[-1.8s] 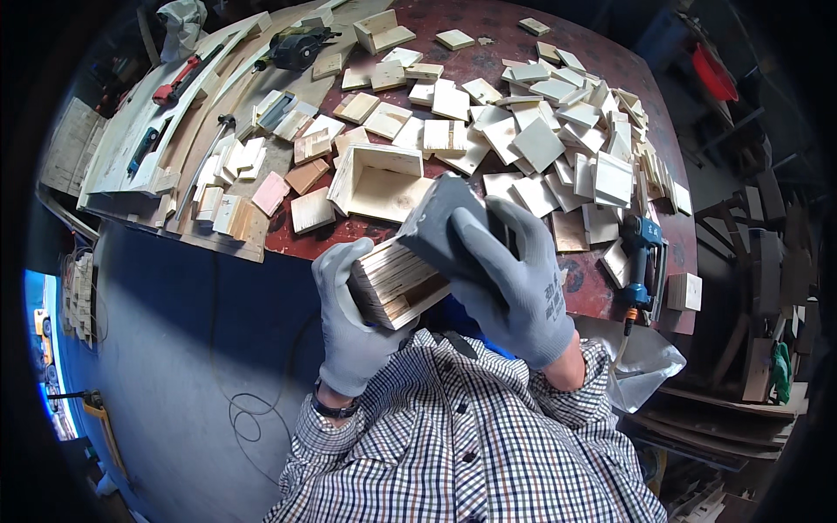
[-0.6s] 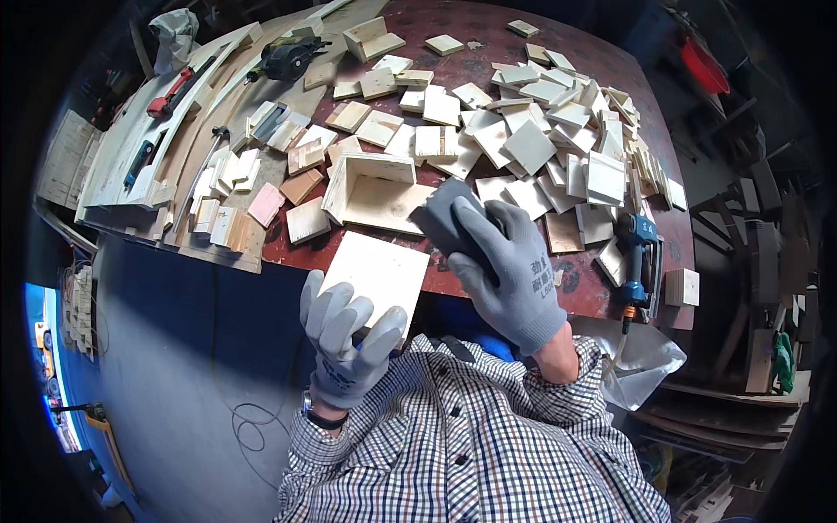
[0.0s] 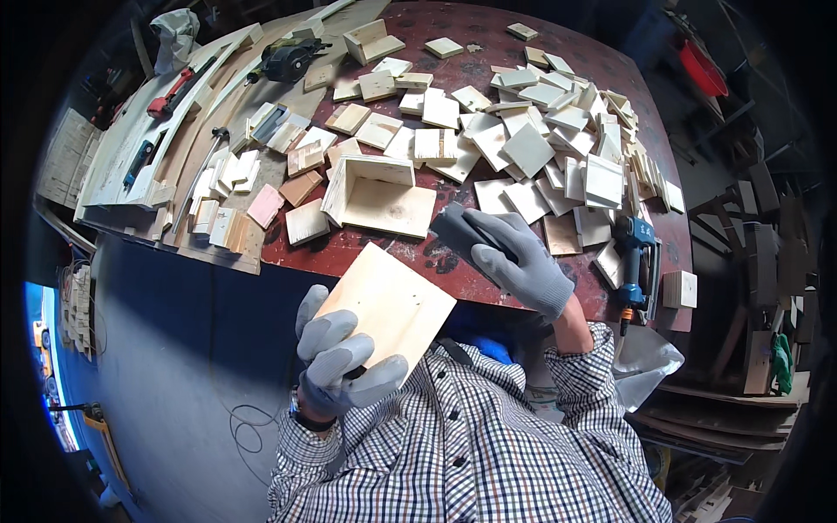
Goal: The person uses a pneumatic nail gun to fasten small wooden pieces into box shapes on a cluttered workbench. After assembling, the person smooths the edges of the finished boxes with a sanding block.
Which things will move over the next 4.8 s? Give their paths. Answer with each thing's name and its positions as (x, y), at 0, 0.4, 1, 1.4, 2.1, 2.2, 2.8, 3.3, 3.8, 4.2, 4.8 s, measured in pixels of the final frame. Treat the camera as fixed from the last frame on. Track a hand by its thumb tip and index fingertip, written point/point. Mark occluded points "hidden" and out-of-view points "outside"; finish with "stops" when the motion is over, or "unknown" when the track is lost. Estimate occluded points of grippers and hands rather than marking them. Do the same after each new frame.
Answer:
small layered wooden box: (388, 309) (400, 308) (379, 274) (390, 292) (370, 285) (372, 277) (365, 288) (366, 285) (346, 284) (346, 262) (387, 260)
dark gray sanding block: (467, 237) (457, 250) (445, 241) (454, 233) (422, 238) (412, 236) (393, 236) (413, 238) (414, 255) (484, 264) (517, 205)
left hand: (401, 340)/(400, 363) (417, 349)/(398, 357) (363, 286)/(380, 257) (372, 295)/(379, 271) (316, 289)/(371, 258) (316, 287)/(369, 253) (318, 293)/(362, 252) (304, 299)/(351, 251) (304, 309)/(320, 253) (303, 275)/(336, 238) (338, 258)/(381, 241)
right hand: (477, 258)/(469, 212) (466, 283)/(456, 229) (456, 304)/(459, 211) (455, 261)/(461, 211) (447, 270)/(438, 203) (430, 272)/(426, 204) (413, 285)/(411, 213) (432, 264)/(424, 207) (443, 289)/(431, 219) (493, 299)/(494, 231) (493, 240)/(533, 189)

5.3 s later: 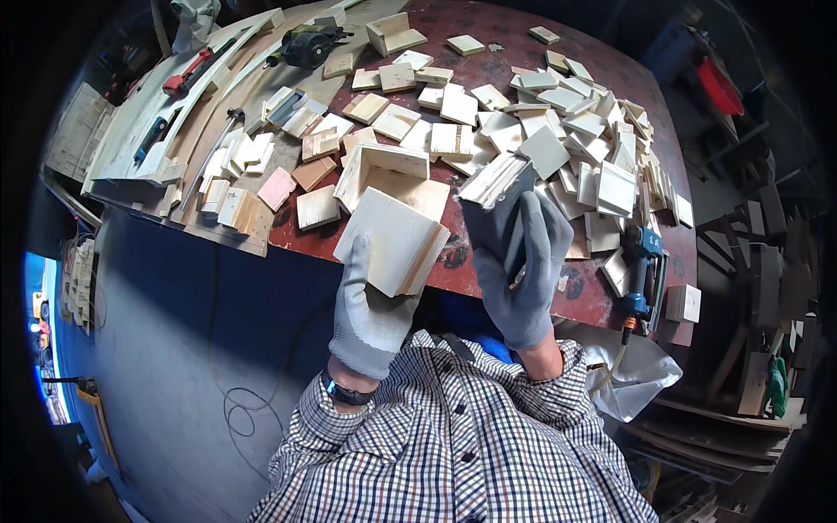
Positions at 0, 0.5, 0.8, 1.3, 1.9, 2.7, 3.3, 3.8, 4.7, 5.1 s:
small layered wooden box: (391, 243) (370, 239) (390, 234) (402, 238) (444, 246) (432, 272) (393, 248) (395, 243) (407, 254) (409, 249)
dark gray sanding block: (498, 212) (505, 237) (452, 251) (444, 301) (500, 249) (490, 237) (473, 220) (470, 226) (551, 209) (530, 212)
left hand: (397, 262)/(391, 231) (331, 242)/(366, 221) (391, 265)/(365, 230) (437, 285)/(335, 216) (440, 296)/(405, 222) (378, 262)/(430, 247) (336, 240)/(379, 222) (343, 239)/(392, 226) (371, 252)/(404, 230) (359, 245)/(410, 229)
right hand: (473, 256)/(513, 200) (495, 247)/(520, 209) (457, 272)/(453, 234) (471, 261)/(437, 247) (513, 260)/(500, 231) (496, 248)/(507, 211) (481, 236)/(485, 186) (456, 284)/(487, 207) (525, 247)/(539, 216) (507, 258)/(521, 223)

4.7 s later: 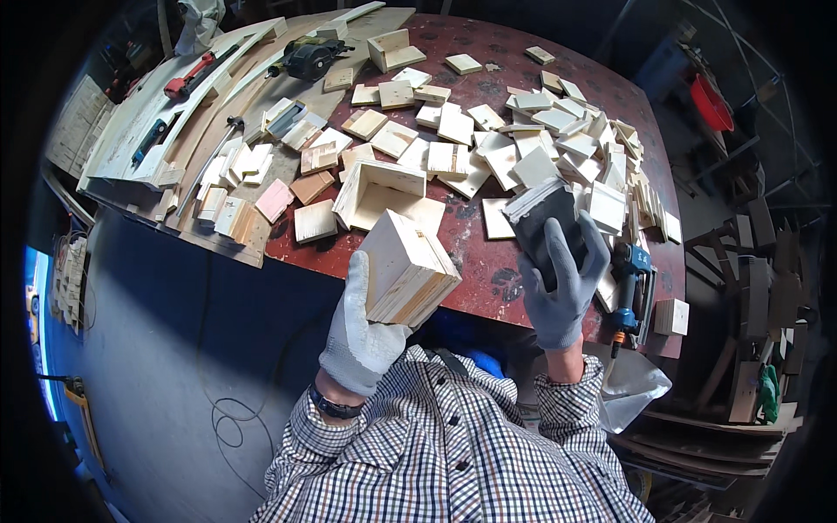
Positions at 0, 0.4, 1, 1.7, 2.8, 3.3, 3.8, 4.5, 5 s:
small layered wooden box: (405, 269) (408, 265) (400, 266) (408, 279) (439, 301) (443, 293) (394, 278) (402, 300) (404, 306)
dark gray sanding block: (545, 229) (526, 231) (536, 222) (467, 275) (495, 280) (495, 268) (461, 291) (482, 226) (490, 242)
left hand: (371, 267)/(402, 246) (360, 260)/(409, 246) (405, 297)/(366, 236) (410, 298)/(368, 239) (434, 303)/(411, 257) (440, 346)/(394, 252) (342, 298)/(360, 262) (411, 334)/(370, 257) (415, 352)/(372, 260)
right hand: (519, 265)/(534, 235) (502, 275)/(517, 242) (506, 272)/(540, 216) (463, 321)/(483, 272) (497, 293)/(502, 259) (475, 310)/(487, 274) (467, 306)/(476, 259) (474, 259)/(488, 207) (493, 263)/(495, 215)

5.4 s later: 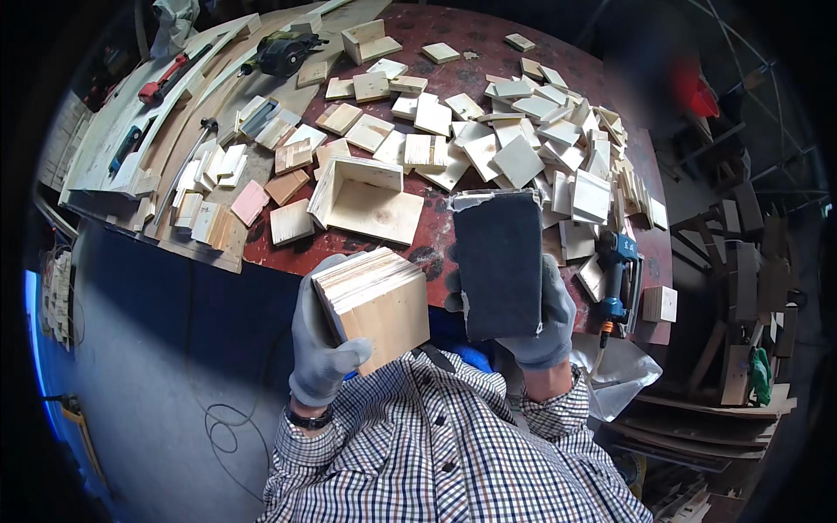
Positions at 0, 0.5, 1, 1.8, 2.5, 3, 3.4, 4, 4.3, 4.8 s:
small layered wooden box: (373, 309) (384, 305) (395, 327) (377, 367) (346, 350) (337, 300) (348, 290) (346, 300) (339, 298) (379, 239)
dark gray sanding block: (498, 264) (493, 264) (467, 232) (404, 320) (466, 252) (438, 267) (409, 254) (469, 252) (432, 278) (479, 270)
left hand: (371, 346)/(341, 262) (385, 344)/(350, 257) (367, 343)/(374, 275) (331, 338)/(381, 296) (272, 327)/(370, 288) (283, 279)/(356, 266) (294, 267)/(359, 245) (294, 264)/(374, 262) (283, 274)/(350, 260) (325, 240)/(375, 227)
right hand: (532, 265)/(486, 237) (488, 344)/(502, 245) (471, 293)/(481, 220) (458, 342)/(404, 309) (485, 278)/(464, 217) (443, 307)/(452, 247) (426, 306)/(429, 233) (469, 297)/(485, 231) (434, 329)/(447, 263) (486, 277)/(496, 235)

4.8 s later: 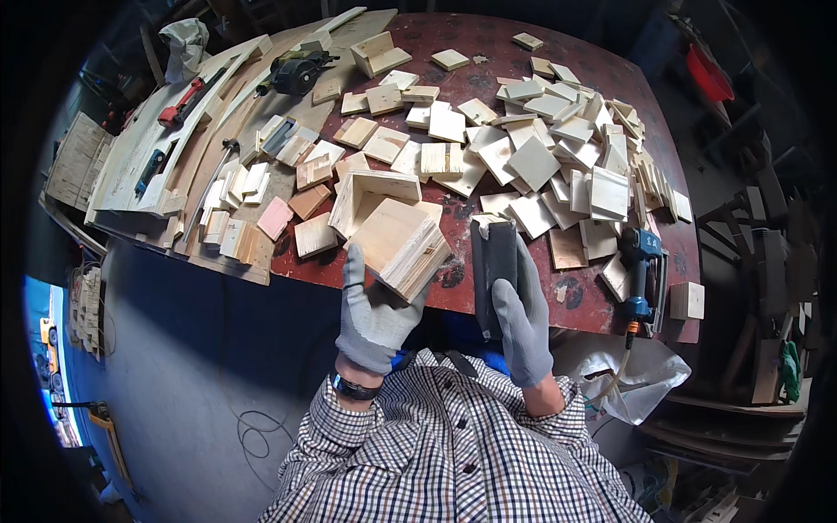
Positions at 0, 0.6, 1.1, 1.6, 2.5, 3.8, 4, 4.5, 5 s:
small layered wooden box: (399, 248) (413, 242) (367, 278) (462, 288) (636, 379) hidden hidden hidden hidden
dark gray sanding block: (496, 275) (455, 263) (516, 274) (534, 278) stops
left hand: (346, 251)/(396, 237) (372, 248)/(421, 235) (337, 315)/(362, 257) (448, 333)/(438, 269) (388, 280)/(391, 260) (396, 291)/(396, 272) (384, 294)/(382, 273) (382, 288)/(383, 269) (391, 296)/(385, 272)
right hand: (500, 281)/(512, 239) (457, 309)/(476, 257) (522, 300)/(519, 266) (477, 303)/(472, 269) (626, 385)/(658, 381) (621, 452)/(617, 456) (605, 428)/(603, 435) (606, 404)/(604, 405) (626, 341)/(634, 334)

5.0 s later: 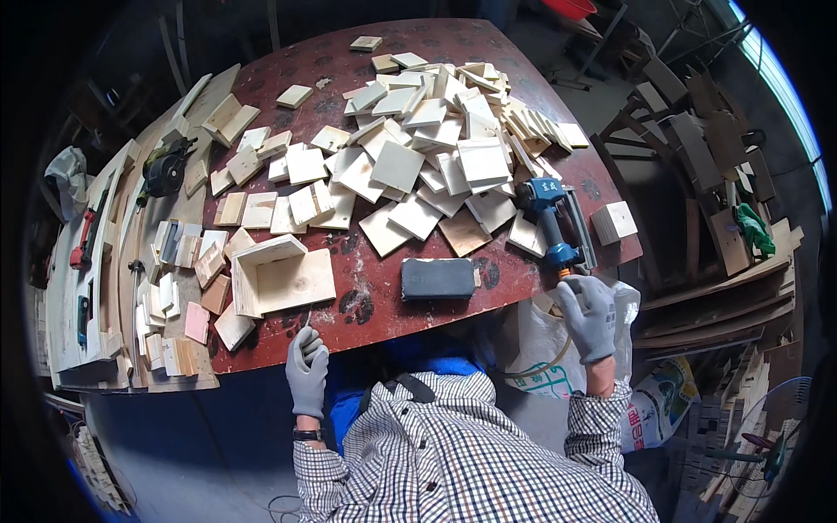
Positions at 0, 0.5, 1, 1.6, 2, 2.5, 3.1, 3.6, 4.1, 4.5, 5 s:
dark gray sanding block: (437, 278) (449, 274) (473, 278) stops
square pale wooden board: (492, 211) (492, 211) (492, 211) (492, 211) (490, 206) (480, 221) (470, 216) (472, 221) (422, 263) (316, 328) (277, 279)
left hand: (322, 349)/(308, 329) (286, 367)/(264, 348) (288, 335)/(260, 312) (297, 360)/(276, 342) (298, 361)/(280, 343) (299, 360)/(281, 343) (312, 366)/(287, 346) (315, 356)/(286, 334) (384, 355)/(331, 299) (349, 342)/(304, 292) (256, 288)/(271, 285)
right hand: (561, 292)/(566, 282) (453, 294)/(450, 253) (500, 236)/(510, 230) (488, 236)/(511, 216) (478, 227)/(512, 199) (473, 246)/(497, 214) (481, 221)/(488, 185) (459, 239)/(493, 193) (472, 291)/(420, 236) (351, 357)/(349, 296) (388, 286)/(389, 234)

